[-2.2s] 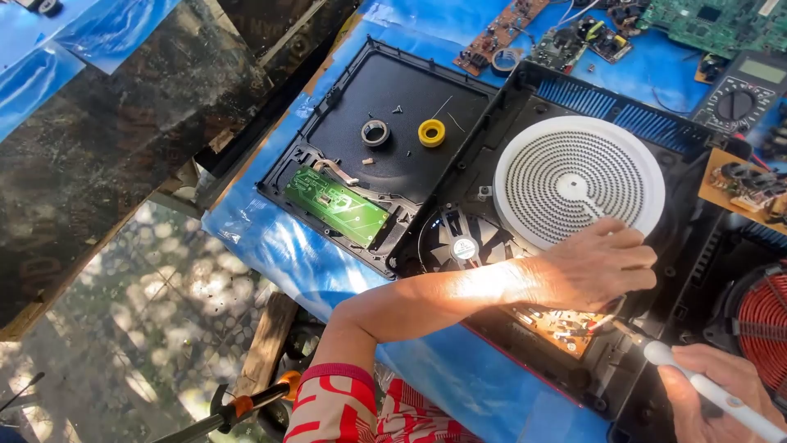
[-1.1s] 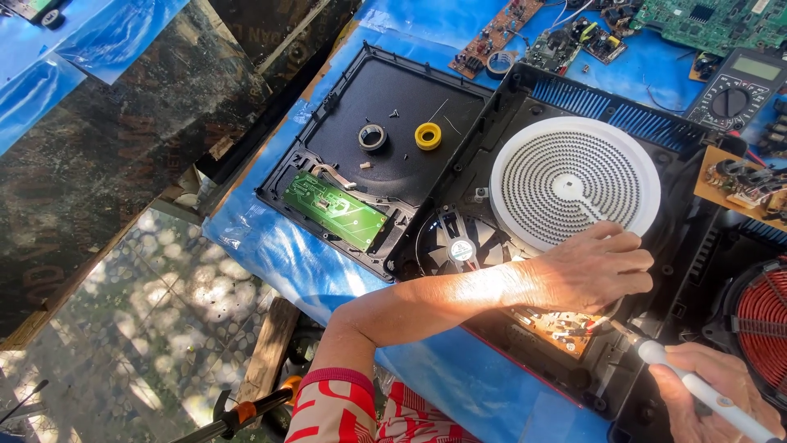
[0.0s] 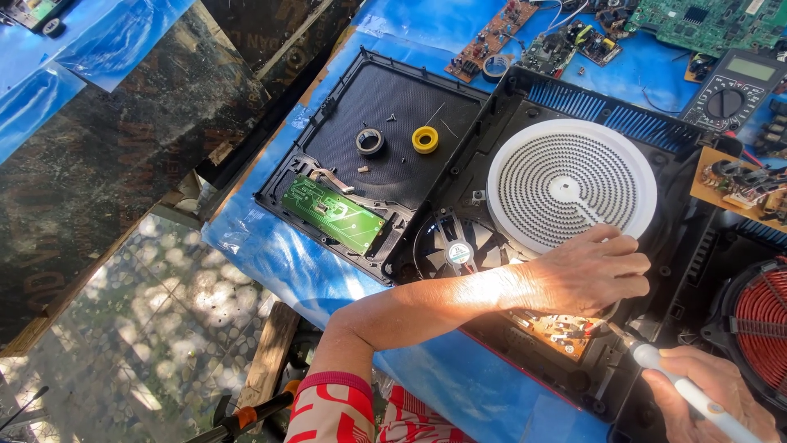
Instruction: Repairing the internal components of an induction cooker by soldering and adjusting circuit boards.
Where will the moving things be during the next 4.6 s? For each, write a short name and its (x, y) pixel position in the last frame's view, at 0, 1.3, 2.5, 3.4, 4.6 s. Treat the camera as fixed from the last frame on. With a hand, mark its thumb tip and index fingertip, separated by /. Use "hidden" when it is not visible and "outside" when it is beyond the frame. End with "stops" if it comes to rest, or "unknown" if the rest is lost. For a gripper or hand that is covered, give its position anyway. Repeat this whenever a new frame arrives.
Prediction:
white and grey soldering iron: (680, 384) (670, 387) (764, 440) outside outside
left hand: (612, 267)/(629, 286) (608, 264)/(629, 293) (637, 291)/(629, 294) (626, 286)/(644, 295) (636, 285)/(634, 297)
right hand: (649, 364)/(664, 358) (637, 372)/(654, 355) (698, 384)/(719, 381) outside outside

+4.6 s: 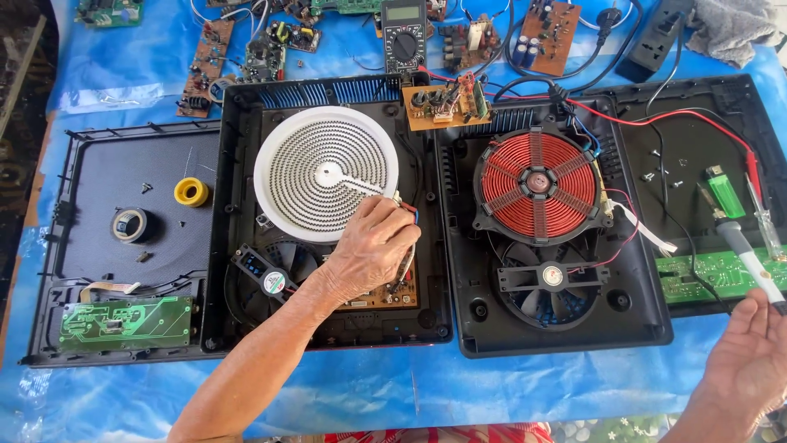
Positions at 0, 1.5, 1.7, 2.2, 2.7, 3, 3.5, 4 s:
white and grey soldering iron: (750, 261) (735, 237) stops
right hand: outside/(781, 306) (741, 339)/(749, 318) outside/(773, 319) outside (773, 233)/(774, 238) (725, 206)/(739, 209) (725, 198)/(738, 215) unknown

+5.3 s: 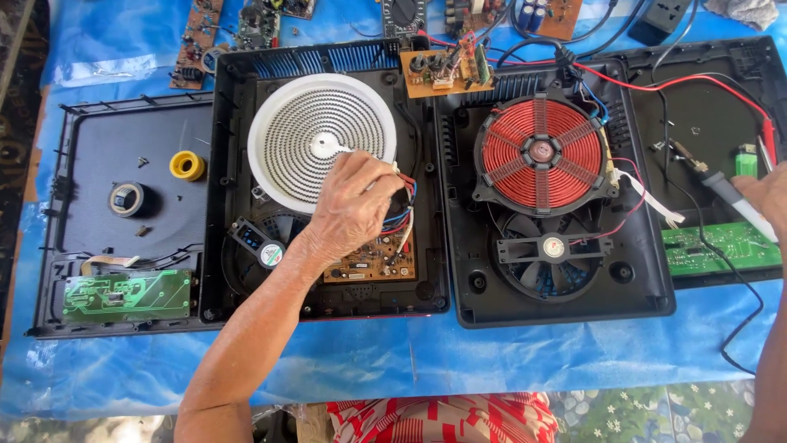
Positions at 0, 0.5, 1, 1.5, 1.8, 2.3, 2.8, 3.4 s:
white and grey soldering iron: (738, 203) (738, 203) (738, 203) (738, 203) (738, 203) (742, 203) (770, 188) (770, 186)
green lighter: (746, 164) (746, 164) (764, 159) (746, 164) (515, 243) (426, 230) (377, 223) (348, 236)
left hand: (386, 180)/(396, 185) (379, 171)/(401, 180) (373, 176)/(400, 182) (450, 209)/(467, 193) (517, 252)/(539, 233) (422, 223)/(441, 219) (375, 214)/(393, 208) (332, 225)/(367, 221)
right hand: (733, 174)/(758, 191) (732, 174)/(774, 203) (760, 186)/(782, 197) (709, 197)/(709, 211) (499, 269)/(514, 269) (709, 198)/(742, 192) (762, 189)/(775, 199) (767, 191)/outside

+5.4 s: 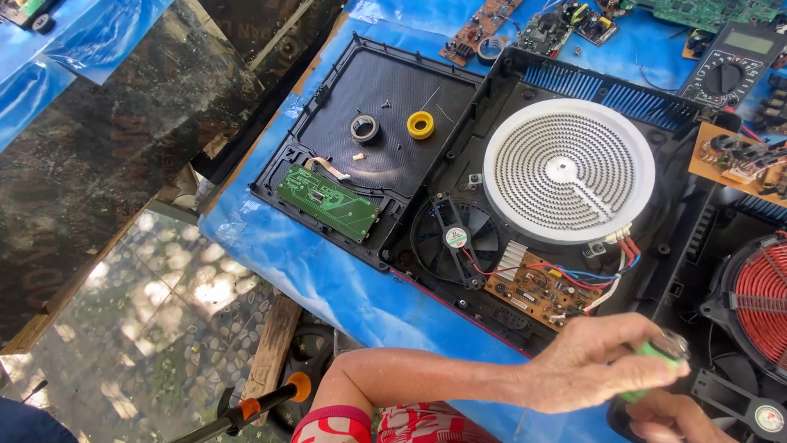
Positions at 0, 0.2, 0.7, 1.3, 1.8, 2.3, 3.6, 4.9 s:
green lighter: (652, 365) (609, 325) (496, 245) (566, 272) (546, 272) (525, 268) (528, 276) (501, 255)
left hand: (668, 375)/(681, 360) (622, 328)/(632, 322) (494, 245)/(506, 230) (559, 270)/(581, 261) (541, 270)/(561, 262) (520, 268)/(539, 259) (524, 276)/(544, 267) (504, 267)/(502, 264)
right hand: (664, 428)/(635, 405) (702, 439)/(690, 408) outside outside outside outside outside outside

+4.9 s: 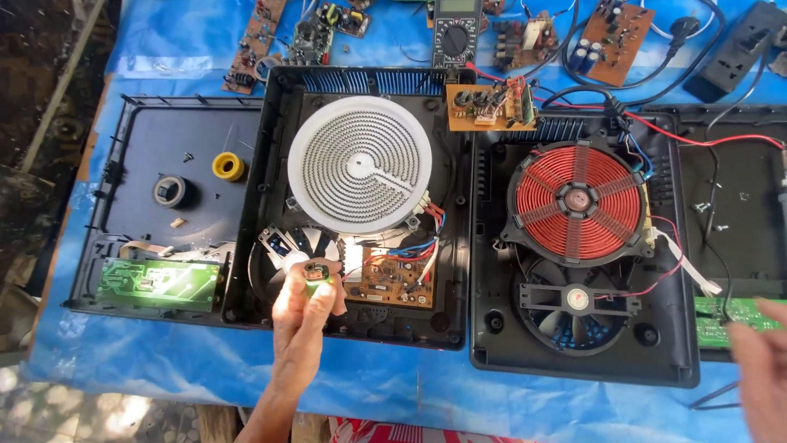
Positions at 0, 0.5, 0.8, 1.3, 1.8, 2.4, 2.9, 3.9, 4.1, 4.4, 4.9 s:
green lighter: (317, 278) (262, 311) (246, 308) (263, 314) (261, 302) (275, 298) (283, 291) (302, 344) (305, 361) (316, 374) (316, 371)
tan circuit board with three knobs: (491, 105) (491, 105) (491, 105) (491, 105) (484, 112) (485, 111) (459, 168) (369, 311) (371, 325) (378, 339) (381, 339)
left hand: (324, 287)/(322, 286) (259, 312)/(275, 292) (238, 313)/(248, 289) (255, 319)/(272, 294) (255, 307)/(269, 283) (270, 303)/(285, 279) (316, 295)/(306, 263) (341, 344)/(353, 318) (346, 364)/(358, 337) (356, 376)/(366, 350) (358, 374)/(366, 347)
right hand: (722, 326)/(741, 304) (716, 311)/(741, 295) (658, 289)/(671, 273) (557, 141)/(560, 111) (500, 151)/(495, 78) (506, 141)/(499, 72) (485, 196)/(475, 124) (419, 333)/(385, 275) (398, 299)/(399, 291) (399, 305)/(419, 297) (411, 289)/(434, 309)

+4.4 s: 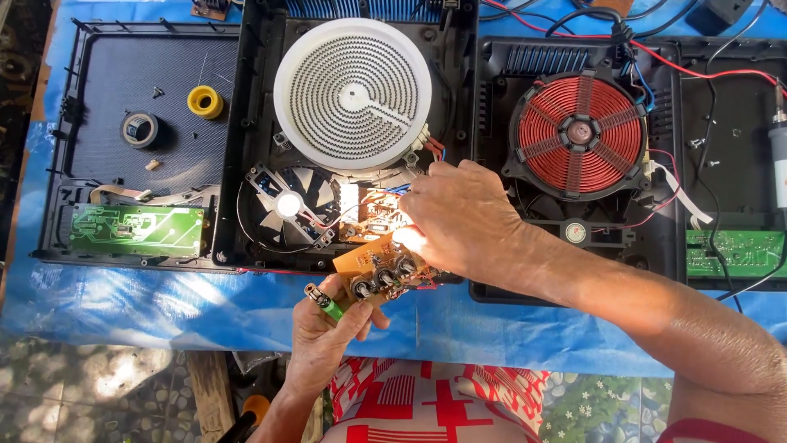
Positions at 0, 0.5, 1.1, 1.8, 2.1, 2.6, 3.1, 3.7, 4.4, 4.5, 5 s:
green lighter: (326, 303) (326, 300) (350, 267) (364, 249) (363, 242) (414, 172) (535, 117) (537, 103) (558, 96) (563, 95) (564, 78)
tan circuit board with three knobs: (387, 267) (393, 264) (417, 240) (506, 141) (502, 141) (507, 141) (519, 156) (520, 153) (513, 143) (515, 143) (530, 137)
left hand: (366, 303)/(375, 279) (369, 300)/(375, 276) (386, 273)/(392, 276) (401, 252)/(405, 240) (396, 253)/(399, 236) (445, 178)/(453, 163) (544, 136)/(528, 137) (536, 123)/(526, 123) (547, 103)/(539, 108) (552, 105)/(545, 108) (546, 100)/(532, 96)
right hand: (407, 234)/(427, 225) (422, 212)/(447, 231) (452, 272)/(441, 198) (516, 182)/(536, 117) (513, 186)/(529, 119) (521, 178)/(545, 114) (521, 180)/(555, 117) (523, 178)/(564, 111) (542, 171)/(573, 112) (542, 171)/(573, 114) (571, 151)/(604, 104)

